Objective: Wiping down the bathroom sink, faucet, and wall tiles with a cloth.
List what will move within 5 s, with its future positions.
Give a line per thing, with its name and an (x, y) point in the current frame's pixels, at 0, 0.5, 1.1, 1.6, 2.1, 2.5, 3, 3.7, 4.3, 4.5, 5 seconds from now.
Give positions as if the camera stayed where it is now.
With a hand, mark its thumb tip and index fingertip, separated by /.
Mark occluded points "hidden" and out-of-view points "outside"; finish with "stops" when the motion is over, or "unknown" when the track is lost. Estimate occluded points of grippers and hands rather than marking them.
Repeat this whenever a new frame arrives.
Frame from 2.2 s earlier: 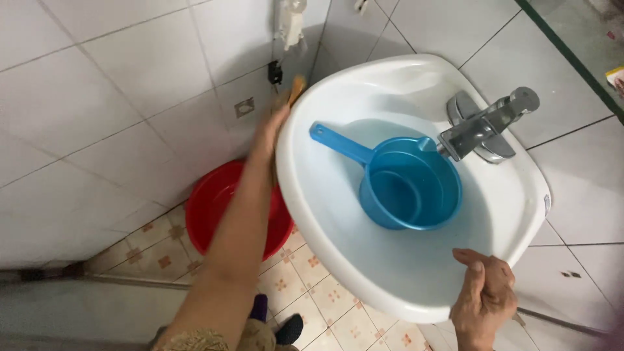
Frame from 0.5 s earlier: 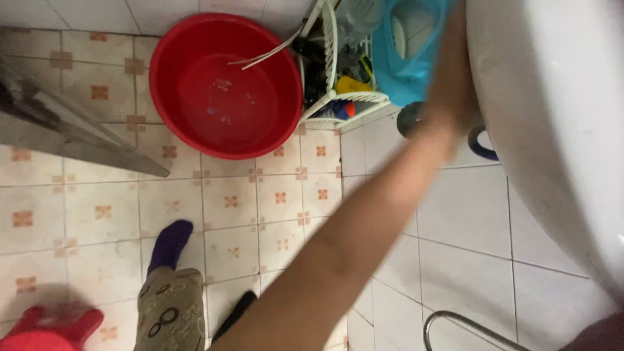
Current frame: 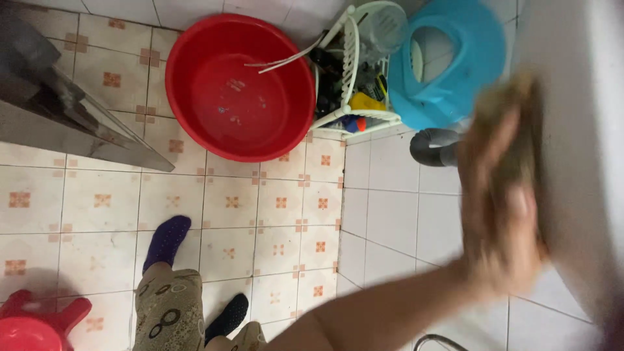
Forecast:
yellow-brown cleaning cloth: (515, 146) outside outside (492, 27) (470, 199) outside outside outside outside outside (471, 339)
left hand: (515, 197)/(505, 119) outside/(568, 270) (555, 330)/(586, 304) outside outside/(538, 29) outside outside outside outside outside (568, 8)/(553, 50)

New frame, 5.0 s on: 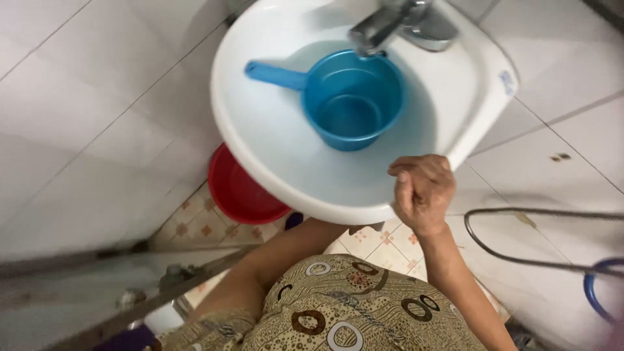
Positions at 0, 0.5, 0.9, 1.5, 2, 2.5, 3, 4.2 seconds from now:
yellow-brown cleaning cloth: (366, 227) (342, 235) (324, 241) (448, 149) (452, 60) (460, 69) stops
left hand: (248, 136)/(272, 127) (292, 167)/(321, 172) (302, 202)/(337, 211) (448, 176)/(456, 141) (454, 74)/(456, 70) (471, 81)/(466, 80) (467, 84)/(463, 84) (460, 84)/(466, 80)
right hand: (401, 163)/(395, 182) (411, 169)/(404, 183) (409, 178)/(401, 191) (498, 198)/(463, 200) (462, 242)/(437, 243) (444, 228)/(419, 233) (443, 238)/(422, 240) (441, 259)/(420, 262)

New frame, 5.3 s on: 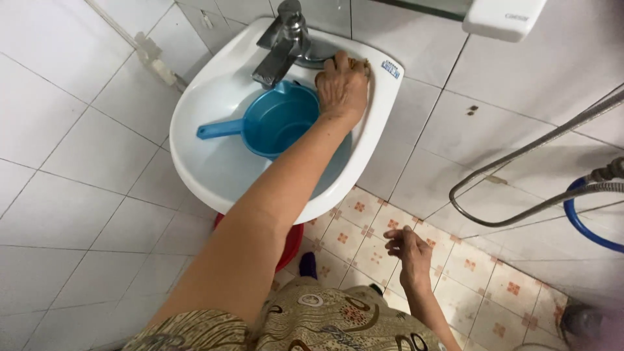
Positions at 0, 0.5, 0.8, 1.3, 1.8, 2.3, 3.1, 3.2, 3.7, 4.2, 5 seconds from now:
yellow-brown cleaning cloth: (355, 68) (318, 64) (337, 131) (344, 61) (380, 138) (334, 50) (407, 113) (395, 101) (339, 90) (338, 91) (343, 87)
left hand: (362, 78)/(358, 73) (345, 61)/(339, 61) (363, 107)/(354, 114) (360, 78)/(354, 54) (367, 131)/(377, 124) (357, 77)/(349, 69) (396, 160)/(405, 136) (386, 167)/(390, 121) (178, 100)/(175, 87) (183, 111)/(183, 102) (191, 113)/(186, 101)
right hand: (407, 227)/(391, 238) (440, 238)/(422, 243) (422, 226)/(406, 236) (429, 238)/(411, 247) (406, 221)/(392, 230) (409, 225)/(393, 234) (428, 98)/(413, 107) (423, 77)/(409, 77) (335, 96)/(335, 65) (335, 96)/(338, 65) (341, 91)/(343, 65)

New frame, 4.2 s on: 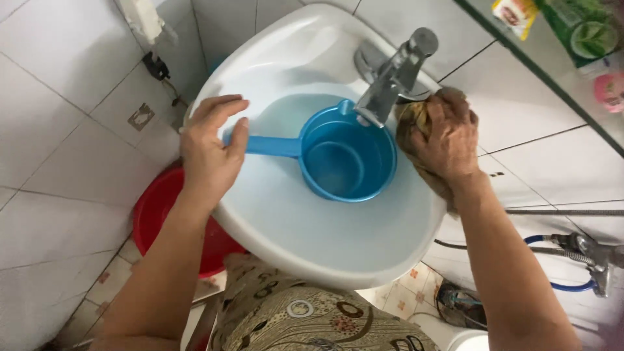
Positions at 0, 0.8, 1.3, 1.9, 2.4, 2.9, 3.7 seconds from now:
yellow-brown cleaning cloth: (421, 132) (421, 126) (419, 129) (409, 96) (467, 123) (473, 133) (597, 167)
left hand: (244, 122)/(245, 106) (256, 127)/(253, 108) (255, 123)/(254, 104) (257, 119)/(256, 102) (256, 124)/(255, 111) (244, 118)/(246, 110) (364, 182)/(372, 163)
right hand: (416, 136)/(430, 103) (418, 129)/(430, 102) (431, 91)/(438, 82) (414, 83)/(421, 62) (469, 118)/(477, 104) (467, 151)/(480, 139) outside

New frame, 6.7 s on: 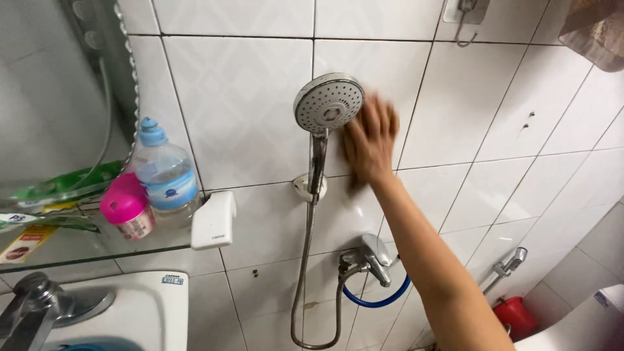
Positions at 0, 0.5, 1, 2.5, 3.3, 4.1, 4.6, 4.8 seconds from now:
yellow-brown cleaning cloth: (357, 151) (336, 32) (376, 54) (454, 99) (432, 158) (402, 179) (419, 199) (388, 200)
right hand: (346, 126)/(348, 109) (331, 34)/outside (367, 55)/(379, 22) (461, 91)/(450, 87) (371, 180)/(365, 170) (394, 165)/(404, 149) (432, 187)/(440, 177) (381, 204)/(387, 186)

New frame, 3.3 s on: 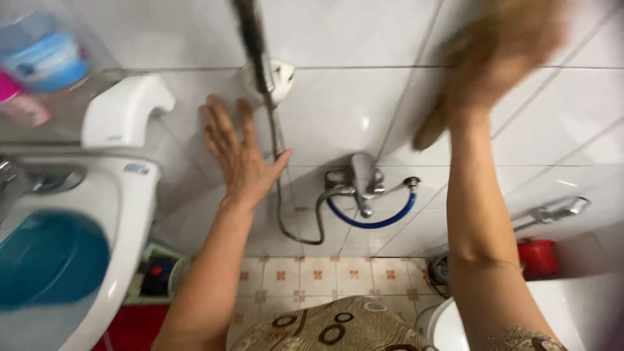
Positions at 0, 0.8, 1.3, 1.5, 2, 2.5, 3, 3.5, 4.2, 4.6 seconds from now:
yellow-brown cleaning cloth: (463, 63) (412, 92) (439, 123) (375, 120) (366, 105) (442, 139) (437, 186) (412, 175) (432, 189) (401, 206)
left hand: (290, 154)/(240, 101) (287, 157)/(241, 108) (285, 158)/(240, 121) (291, 157)/(244, 119) (281, 158)/(243, 119) (280, 160)/(244, 121) (281, 163)/(249, 121) (284, 161)/(252, 120) (273, 162)/(245, 128) (270, 164)/(246, 134)
right hand: (366, 87)/(352, 71) (406, 68)/(425, 43) (462, 109)/(482, 94) (367, 123)/(377, 100) (351, 116)/(360, 93) (414, 136)/(452, 134) (443, 172)/(461, 174) (395, 184)/(409, 166) (441, 189)/(448, 188) (418, 183)/(402, 188)

